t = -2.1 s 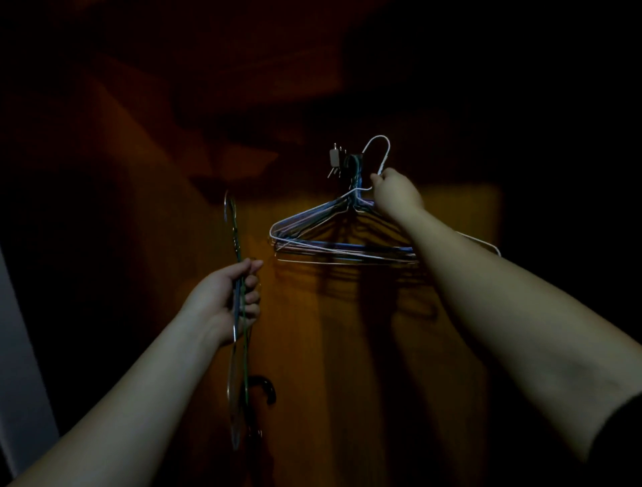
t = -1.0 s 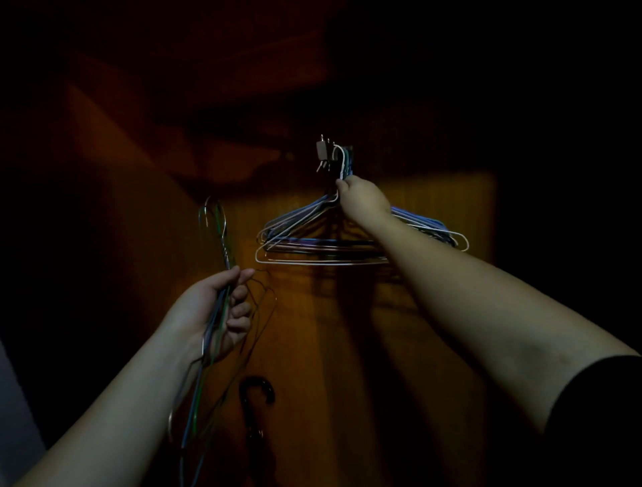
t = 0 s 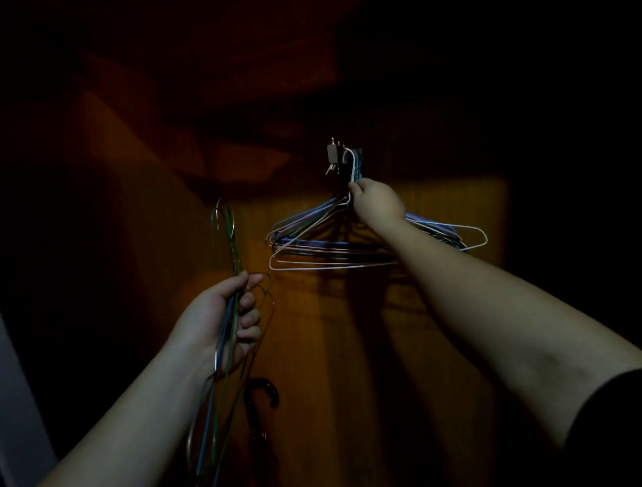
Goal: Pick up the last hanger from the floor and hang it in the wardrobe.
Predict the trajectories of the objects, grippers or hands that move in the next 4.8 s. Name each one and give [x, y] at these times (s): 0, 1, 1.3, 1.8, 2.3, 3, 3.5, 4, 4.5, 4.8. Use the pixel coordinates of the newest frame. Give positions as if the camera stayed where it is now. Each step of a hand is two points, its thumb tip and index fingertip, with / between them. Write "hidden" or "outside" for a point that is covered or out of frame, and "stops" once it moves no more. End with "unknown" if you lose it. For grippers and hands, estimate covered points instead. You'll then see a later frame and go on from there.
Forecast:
green wire hanger: [229, 351] [231, 381] [237, 388] [245, 387] [277, 372] [284, 374] [294, 363] [335, 331] [359, 334] [376, 348]
blue wire hanger: [220, 351] [223, 381] [223, 400] [228, 402] [247, 387] [263, 376] [263, 383] [237, 388] [236, 396] [213, 418]
silver wire hanger: [226, 346] [223, 385] [226, 400] [231, 401] [249, 387] [263, 379] [266, 382] [243, 387] [244, 399] [218, 417]
left hand: [254, 274]/[257, 288] [259, 305]/[275, 311] [260, 323]/[277, 328] [265, 323]/[281, 334] [281, 316]/[291, 330] [294, 321]/[299, 333] [298, 323]/[305, 337] [264, 334]/[272, 343] [251, 345]/[261, 356] [241, 362]/[246, 376]
right hand: [354, 181]/[354, 192] [288, 240]/[293, 244] [266, 302]/[260, 296] [273, 310]/[274, 302] [296, 297]/[297, 290] [293, 296]/[300, 299] [300, 281]/[304, 285] [324, 260]/[322, 263] [346, 256]/[341, 256] [360, 281]/[360, 280]

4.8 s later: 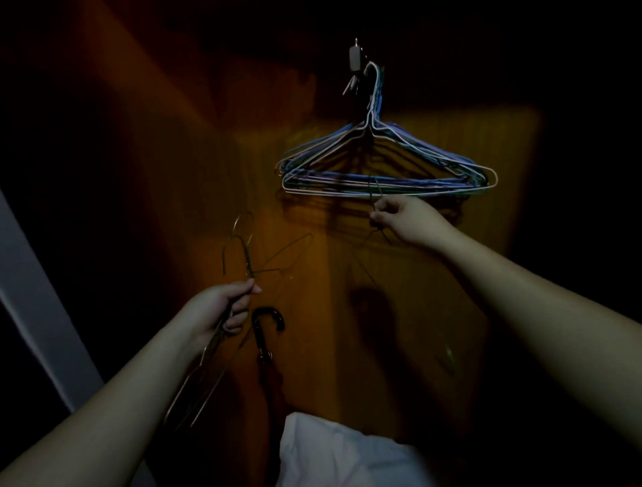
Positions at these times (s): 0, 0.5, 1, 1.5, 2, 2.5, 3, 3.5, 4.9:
green wire hanger: [383, 276] [387, 264] [414, 180] [382, 142] [371, 162] [375, 161] [373, 165] [373, 165] hidden
blue wire hanger: [227, 326] [211, 318] [222, 269] [229, 246] [231, 249] [219, 266] [206, 294] [227, 292] [342, 245]
silver wire hanger: [231, 326] [216, 315] [225, 270] [230, 244] [233, 245] [220, 267] [211, 293] [230, 294] [257, 274]
left hand: [252, 281]/[256, 293] [229, 260]/[233, 274] [233, 213]/[247, 220] [240, 185]/[254, 194] [245, 187]/[258, 196] [239, 202]/[251, 212] [241, 223]/[253, 235] [259, 228]/[270, 239] [288, 225]/[294, 232]
right hand: [373, 210]/[372, 210] [386, 185]/[387, 201] [413, 84]/[409, 98] [386, 54]/[388, 60] [373, 87]/[375, 96] [350, 91]/[355, 94] [251, 203]/[253, 206] [265, 221]/[261, 222] [361, 174]/[355, 185]

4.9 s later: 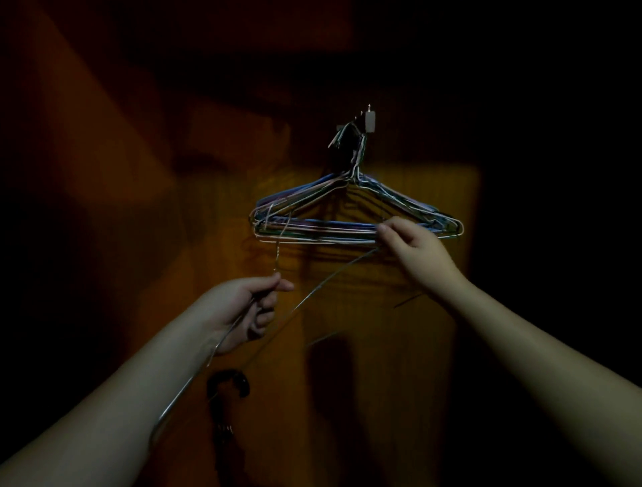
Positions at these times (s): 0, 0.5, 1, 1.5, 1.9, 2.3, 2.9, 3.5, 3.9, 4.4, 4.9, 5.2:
blue wire hanger: [363, 296] [422, 209] [372, 187] [360, 211] [359, 212] [359, 214] hidden hidden hidden hidden hidden hidden
silver wire hanger: [251, 336] [237, 325] [220, 312] [220, 316] [234, 325] [253, 359] [350, 273] [373, 195] [364, 211] [358, 219] [347, 215] [341, 217]
right hand: [378, 225]/[374, 236] [416, 150]/[410, 165] [374, 134]/[370, 145] [363, 158]/[360, 170] [361, 160]/[366, 168] [340, 208]/[342, 203] [379, 229]/[373, 227] [404, 157]/[401, 160] [391, 176]/[392, 183] [380, 185]/[385, 189] [380, 185]/[392, 189] [390, 187]/[401, 188]

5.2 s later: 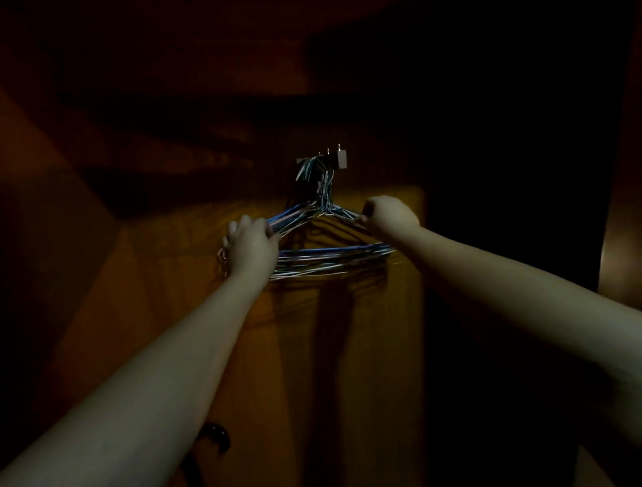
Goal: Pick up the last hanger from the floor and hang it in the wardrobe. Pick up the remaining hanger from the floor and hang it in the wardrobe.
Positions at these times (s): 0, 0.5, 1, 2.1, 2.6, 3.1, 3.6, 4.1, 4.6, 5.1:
left hand: [277, 230]/[268, 231] [343, 310]/[336, 314] outside outside outside outside outside outside outside outside
right hand: [357, 215]/[366, 215] [396, 305]/[395, 301] outside outside outside outside outside outside outside outside

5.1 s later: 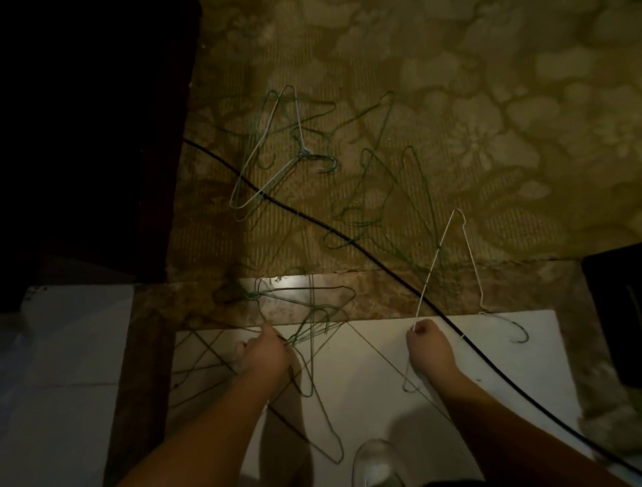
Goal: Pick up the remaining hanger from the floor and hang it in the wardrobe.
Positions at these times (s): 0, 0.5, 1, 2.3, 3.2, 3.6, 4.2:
bunch of green wire hangers: [271, 346] [291, 348] [290, 354] [283, 352] [289, 349] [292, 341] [270, 394]
white wire hanger: [448, 296] [421, 309] [427, 309] [406, 322] [441, 301] [450, 299] [547, 349]
left hand: [284, 343]/[267, 326] [331, 346]/[319, 344] [317, 357]/[317, 352] [316, 348]/[300, 352] [310, 346]/[301, 348] [305, 319]/[305, 327] [290, 373]/[297, 382]
right hand: [416, 333]/[411, 339] [382, 341]/[385, 344] [393, 346]/[394, 350] [355, 374]/[363, 376] [432, 370]/[435, 367] [445, 366]/[478, 335] outside

